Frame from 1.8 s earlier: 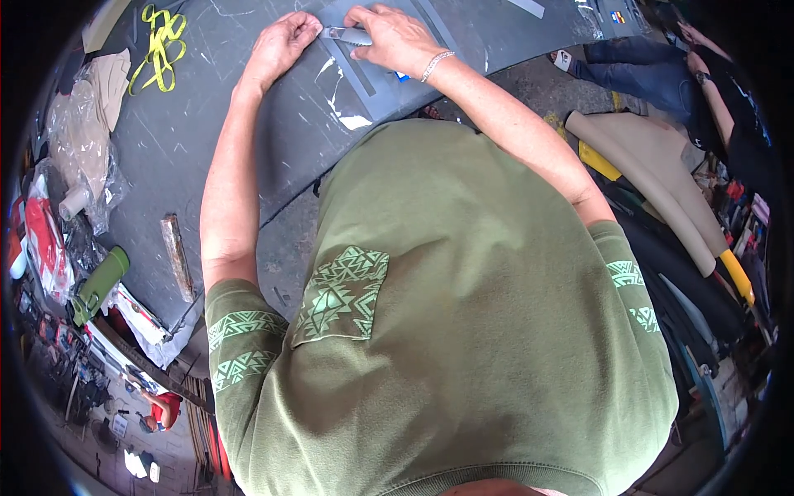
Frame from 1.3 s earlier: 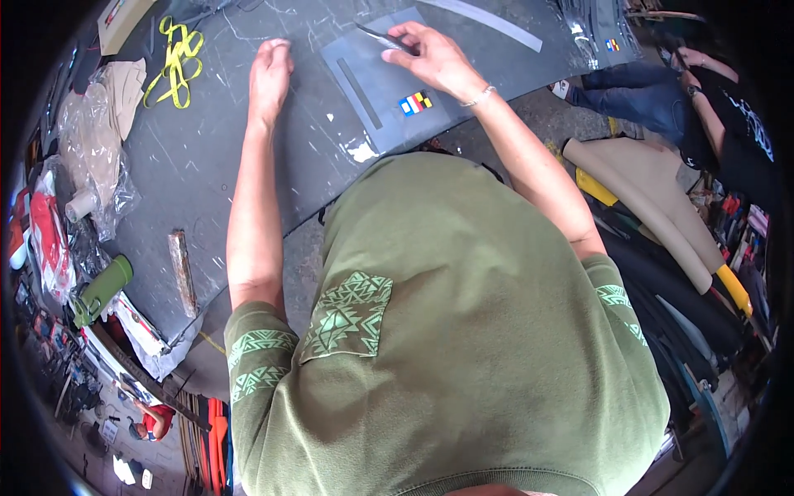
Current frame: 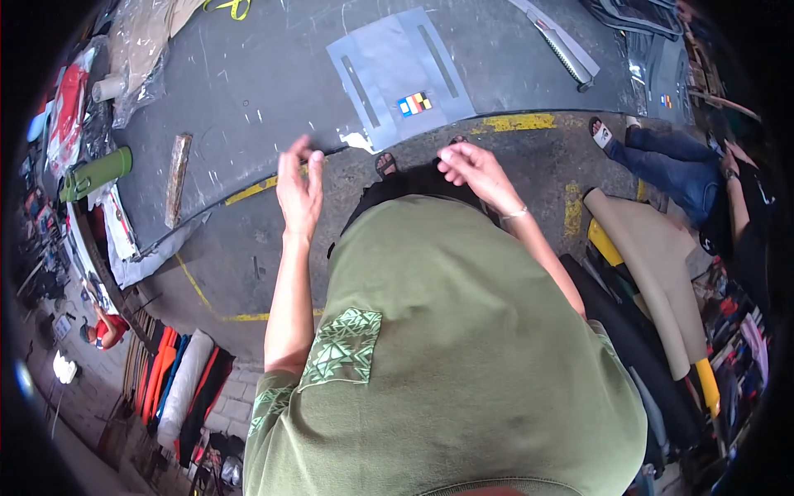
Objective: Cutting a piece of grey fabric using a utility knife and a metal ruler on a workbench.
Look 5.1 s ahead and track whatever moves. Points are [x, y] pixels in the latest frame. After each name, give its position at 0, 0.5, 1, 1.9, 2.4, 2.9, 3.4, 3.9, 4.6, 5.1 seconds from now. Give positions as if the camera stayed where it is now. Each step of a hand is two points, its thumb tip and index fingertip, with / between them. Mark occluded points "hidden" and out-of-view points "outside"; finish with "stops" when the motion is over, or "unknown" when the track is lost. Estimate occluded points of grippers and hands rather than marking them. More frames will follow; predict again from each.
grey fabric panel with two slots and flag patch: [399, 77] [392, 102] [386, 103] hidden [431, 40] [551, 124] [716, 80] [654, 67] stops
left hand: [322, 154]/[310, 142] [352, 174]/[351, 153] [352, 153]/[361, 142] [170, 114]/[175, 47] [343, 99]/[347, 64] [454, 145]/[455, 114] [451, 91]/[445, 75] [437, 94]/[428, 79] [441, 95]/[429, 77] [445, 93]/[433, 74]
right hand: [447, 155]/[443, 157] [418, 154]/[416, 159] [429, 141]/[439, 126] [456, 95]/[510, 30] [463, 120]/[489, 89] [561, 168]/[561, 152] [721, 128]/[718, 119] [659, 101]/[664, 99] [656, 106]/[661, 108] [655, 106]/[659, 115]

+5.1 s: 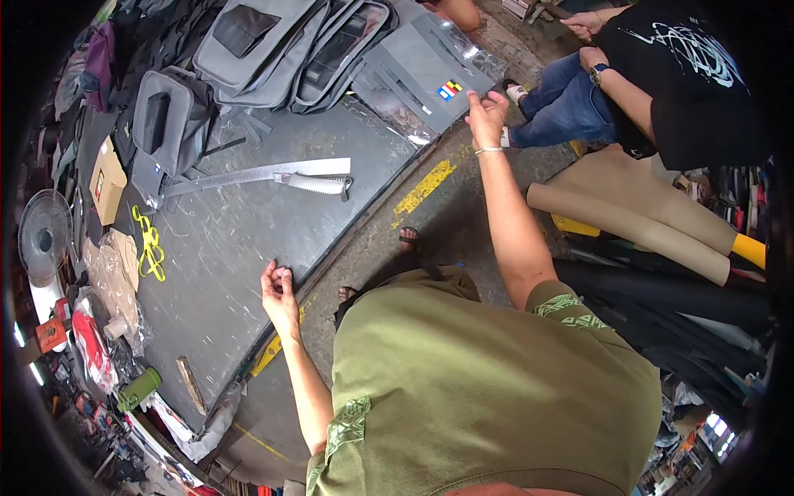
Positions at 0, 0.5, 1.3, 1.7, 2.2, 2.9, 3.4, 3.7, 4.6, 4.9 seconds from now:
utility knife: [314, 184] [314, 184] [314, 184] [314, 184] [314, 184] [320, 170] [322, 173] [323, 176] [320, 177] [297, 174]
long metal ruler: [256, 175] [256, 175] [256, 175] [256, 175] [256, 175] [256, 175] [256, 175] [256, 175] [256, 175] [225, 185]
grey fabric panel with clear plastic and flag patch: [146, 179] [146, 179] [146, 179] [146, 179] [146, 179] [146, 179] [146, 179] [147, 173] [150, 172] [137, 196]
left hand: [290, 271]/[278, 261] [290, 272]/[278, 263] [289, 271]/[277, 263] [289, 273]/[278, 264] [282, 285]/[275, 280] [211, 292]/[208, 285] [177, 205]/[174, 197] [186, 169]/[172, 157] [149, 152]/[151, 149] [100, 191]/[98, 175]
right hand: [473, 94]/[489, 95] [464, 98]/[485, 103] [468, 103]/[491, 96] [467, 96]/[486, 92] [474, 123]/[481, 108] [333, 173]/[345, 141] [344, 178]/[354, 154] [345, 181]/[353, 158] [340, 183]/[350, 160] [327, 184]/[338, 162]

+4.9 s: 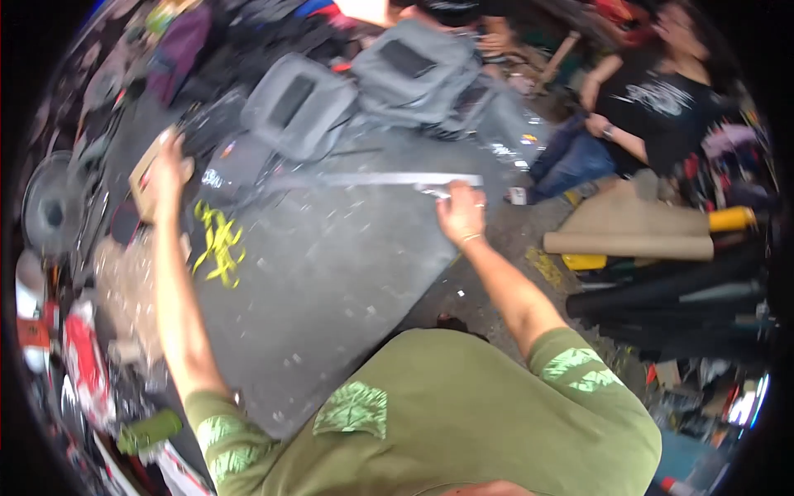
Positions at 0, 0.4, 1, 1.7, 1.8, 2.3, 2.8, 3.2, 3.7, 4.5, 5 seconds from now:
utility knife: [435, 191] [441, 191] [435, 200] [476, 263] [490, 253] [518, 280] [499, 307] [492, 281] [495, 271] [453, 311] [452, 290]
long metal ruler: [378, 179] [389, 176] [378, 188] [402, 220] [419, 222] [462, 248] [431, 258] [433, 252] [419, 238] [398, 281] [400, 277]
grey fabric panel with clear plastic and flag patch: [238, 167] [324, 224] [347, 270] [361, 265] [360, 267] [357, 270] [363, 276] [363, 276] [322, 314] [359, 293] [358, 291]
left hand: [199, 139]/[203, 121] [310, 277]/[318, 260] [374, 317]/[360, 302] [392, 308]/[368, 290] [391, 310]/[367, 291] [388, 312]/[364, 293] [376, 311]/[353, 292] [365, 320]/[331, 304] [331, 295]/[303, 288] [368, 254]/[347, 234] [376, 255]/[350, 232]
right hand: [455, 205]/[466, 189] [446, 203]/[453, 189] [444, 210]/[450, 196] [475, 268]/[482, 255] [483, 258]/[483, 257] [513, 286]/[509, 283] [494, 313]/[500, 298] [486, 285]/[494, 279] [491, 272]/[501, 281] [447, 319]/[451, 320] [441, 299]/[444, 301]

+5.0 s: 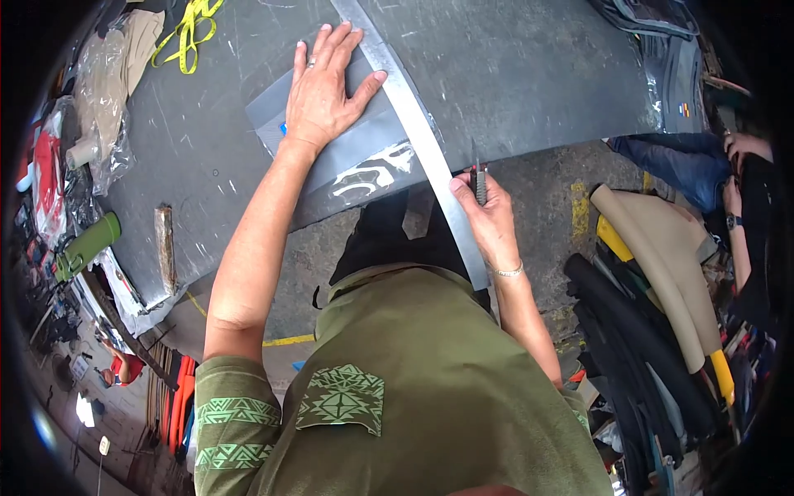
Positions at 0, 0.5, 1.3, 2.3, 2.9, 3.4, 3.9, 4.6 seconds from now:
utility knife: [479, 180] [481, 173] [482, 171] [480, 171] [478, 174] [493, 165] [411, 61] [413, 68]
long metal ruler: [414, 122] [417, 120] [420, 125] [426, 134] [420, 124] [424, 125] [442, 150] [442, 155]
right hand: [458, 182]/[459, 184] [459, 177]/[460, 184] [458, 175]/[459, 180] [458, 174]/[460, 182] [458, 175]/[462, 185] [474, 177]/[500, 158] [431, 85]/[425, 44] [425, 103]/[423, 55]

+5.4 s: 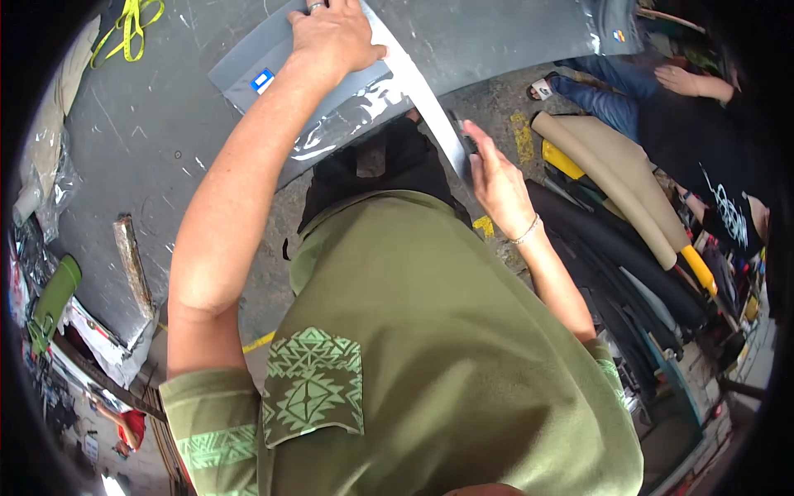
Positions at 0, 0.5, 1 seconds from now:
utility knife: [465, 139] [451, 138] [537, 174]
long metal ruler: [406, 74] [390, 50] [507, 43]
grey fabric panel with clear plastic and flag patch: [305, 79] [269, 85] [236, 92]
left hand: [384, 51]/outside [336, 63]/[275, 3] [400, 32]/outside
right hand: [480, 157]/[478, 119] [442, 143]/[450, 148] [526, 166]/[534, 168]

